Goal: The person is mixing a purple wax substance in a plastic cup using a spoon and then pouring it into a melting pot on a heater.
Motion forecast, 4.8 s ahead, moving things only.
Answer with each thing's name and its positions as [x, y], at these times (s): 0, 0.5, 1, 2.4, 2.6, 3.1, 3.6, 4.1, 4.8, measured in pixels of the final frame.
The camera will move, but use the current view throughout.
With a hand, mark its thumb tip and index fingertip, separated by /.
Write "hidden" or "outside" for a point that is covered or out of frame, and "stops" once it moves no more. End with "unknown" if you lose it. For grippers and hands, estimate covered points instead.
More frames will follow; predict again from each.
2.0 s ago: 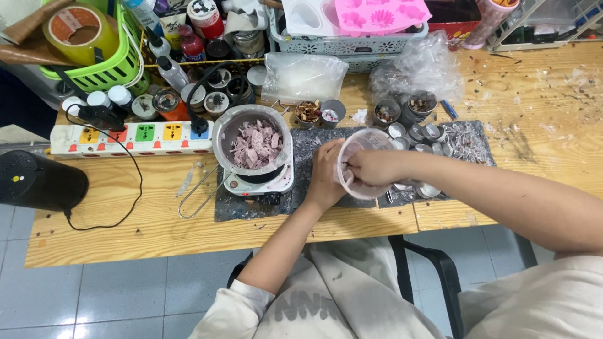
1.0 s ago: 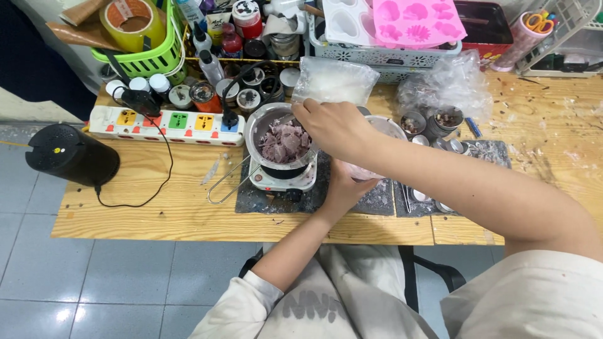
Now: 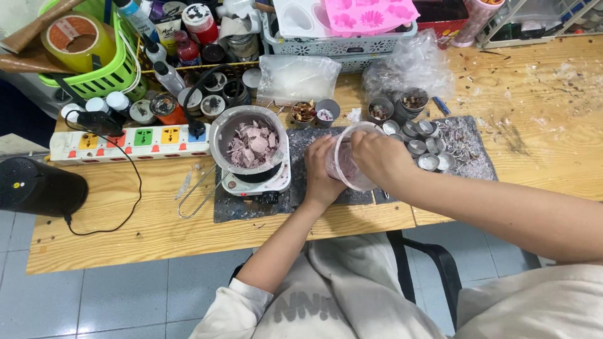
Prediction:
clear plastic cup of purple wax: [354, 157] [357, 160] [358, 163] [341, 143] [341, 149] [334, 155] [355, 159] [358, 165] [361, 180]
metal spoon: [348, 139] [352, 149] [348, 153] [359, 139] [288, 117] [266, 119] [358, 154] hidden hidden
left hand: [360, 176]/[332, 141] [356, 174]/[334, 145] [357, 175]/[336, 145] [351, 169]/[315, 134] [351, 170]/[312, 136] [350, 171]/[310, 135] [352, 169]/[330, 141] [360, 183]/[340, 142] [356, 192]/[355, 151]
right hand: [369, 149]/[371, 143] [366, 154]/[367, 154] [359, 162]/[357, 163] [338, 136]/[348, 149] [291, 125]/[295, 131] [287, 115]/[286, 104] [376, 164]/[375, 151] [368, 165]/[369, 156] [370, 185]/[363, 177]

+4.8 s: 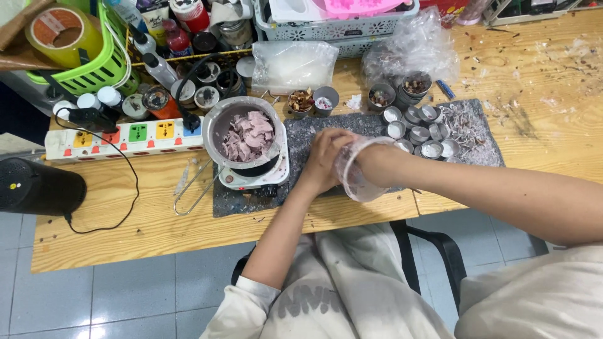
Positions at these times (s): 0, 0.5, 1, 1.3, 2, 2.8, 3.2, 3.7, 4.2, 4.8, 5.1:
clear plastic cup of purple wax: [360, 168] [364, 168] [342, 126] [336, 135] [338, 132] [342, 133] [346, 141] [348, 145] [346, 147] [332, 125] [336, 137]
metal spoon: hidden hidden [375, 139] [312, 110] [302, 87] [341, 126] [341, 132] [337, 140] [347, 150] [360, 133] [270, 105]
left hand: [356, 180]/[352, 138] [357, 181]/[354, 136] [366, 150]/[345, 117] [351, 150]/[317, 116] [351, 159]/[308, 119] [357, 170]/[323, 120] [354, 157]/[328, 122] [352, 157]/[331, 128] [349, 155]/[329, 128] [350, 150]/[306, 117] [345, 152]/[304, 120]
right hand: [370, 172]/[363, 165] [356, 182]/[345, 170] [353, 142]/[372, 150] [298, 115]/[307, 128] [319, 88]/[322, 80] [359, 138]/[364, 133] [359, 139]/[363, 135] [349, 148]/[355, 145] [344, 158]/[346, 155] [339, 137]/[357, 147] [277, 122]/[290, 120]

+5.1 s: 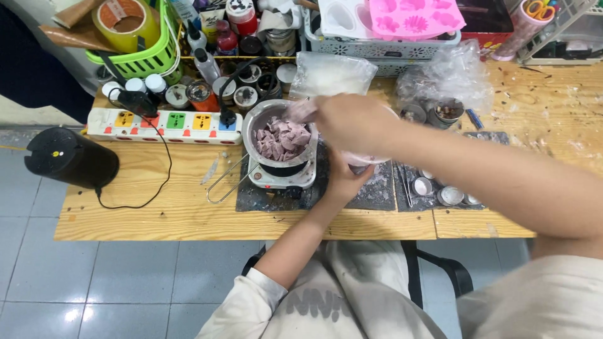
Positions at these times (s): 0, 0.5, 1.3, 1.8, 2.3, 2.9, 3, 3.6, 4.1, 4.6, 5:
clear plastic cup of purple wax: [367, 151] [361, 145] [380, 175] [383, 178] [383, 176] [385, 176] [386, 176] [382, 169] [378, 172] [379, 171] [384, 166]
metal spoon: [315, 111] [341, 102] hidden hidden hidden hidden hidden hidden hidden hidden [378, 170]
left hand: [375, 166]/[339, 131] [379, 169]/[339, 128] [385, 180]/[373, 149] [382, 186]/[375, 151] [376, 171]/[372, 148] [378, 172]/[374, 149] [380, 175]/[375, 148] [377, 167]/[367, 144] [381, 180]/[370, 152] [379, 174]/[371, 152] [381, 172]/[366, 143]
right hand: [319, 127]/[331, 128] [364, 109]/[368, 103] [395, 176]/[393, 172] [392, 182]/[390, 177] [384, 178]/[384, 175] [381, 186]/[377, 175] [379, 179]/[379, 169] [391, 175]/[387, 158] [395, 176]/[393, 170] [383, 184]/[379, 175] [381, 177]/[385, 181]

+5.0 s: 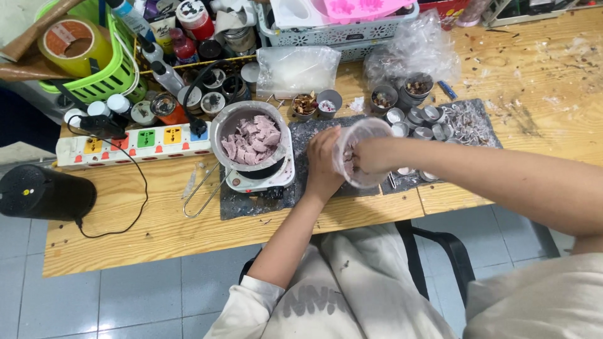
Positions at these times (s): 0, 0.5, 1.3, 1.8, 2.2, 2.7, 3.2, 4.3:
clear plastic cup of purple wax: [361, 153] [343, 148] [356, 150] [361, 163] [364, 164] [363, 167] [362, 165] [345, 135]
metal spoon: [358, 158] [276, 111] [364, 135] hidden hidden hidden hidden [386, 140]
left hand: [361, 160]/[339, 133] [357, 160]/[320, 128] [357, 161]/[330, 132] [364, 174]/[354, 141] [363, 173]/[359, 139] [363, 172]/[363, 143] [360, 171]/[358, 139] [363, 150]/[334, 121]
right hand: [362, 165]/[367, 167] [298, 120]/[308, 130] [393, 138]/[390, 132] [369, 167]/[365, 161] [368, 176]/[358, 168] [367, 193]/[353, 177] [361, 176]/[355, 172] [358, 140]/[370, 153]

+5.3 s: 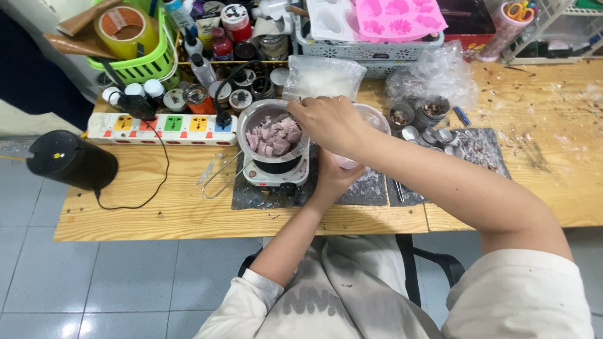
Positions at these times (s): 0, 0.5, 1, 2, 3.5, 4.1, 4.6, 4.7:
clear plastic cup of purple wax: [356, 141] [344, 143] [362, 152] [367, 159] [372, 177] [373, 165] [361, 139] [359, 137]
metal spoon: [287, 114] [328, 119] [372, 139] [365, 149] hidden [387, 181] [390, 147] [391, 142]
left hand: [366, 165]/[335, 129] [367, 164]/[329, 127] [369, 165]/[352, 134] [367, 164]/[348, 140] [371, 179]/[363, 151] [372, 174]/[358, 141] [376, 166]/[341, 125] [375, 166]/[340, 124]
right hand: [300, 120]/[300, 110] [350, 132]/[342, 111] [403, 153]/[391, 133] [378, 156]/[382, 153] [359, 188]/[362, 181] [363, 180]/[363, 177] [367, 153]/[384, 157] [369, 144]/[389, 147]

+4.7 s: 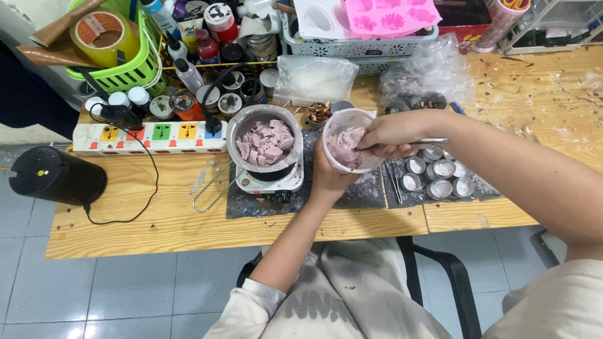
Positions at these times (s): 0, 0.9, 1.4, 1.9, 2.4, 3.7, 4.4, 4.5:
clear plastic cup of purple wax: [352, 140] [348, 149] [361, 155] [368, 170] [371, 173] [351, 148] stops
metal spoon: [384, 144] [272, 115] [363, 140] hidden hidden [336, 122] [275, 121] [275, 119]
left hand: [369, 169]/[332, 128] [362, 169]/[330, 134] [363, 172]/[337, 138] [369, 178]/[349, 145] [367, 181]/[357, 147] [359, 168]/[324, 133] stops
right hand: [362, 147]/[383, 150] [298, 118]/[291, 104] [387, 143]/[386, 134] [379, 171]/[378, 164] [375, 186]/[375, 179] [320, 117]/[331, 138] [290, 131]/[277, 104] [284, 132]/[280, 108]

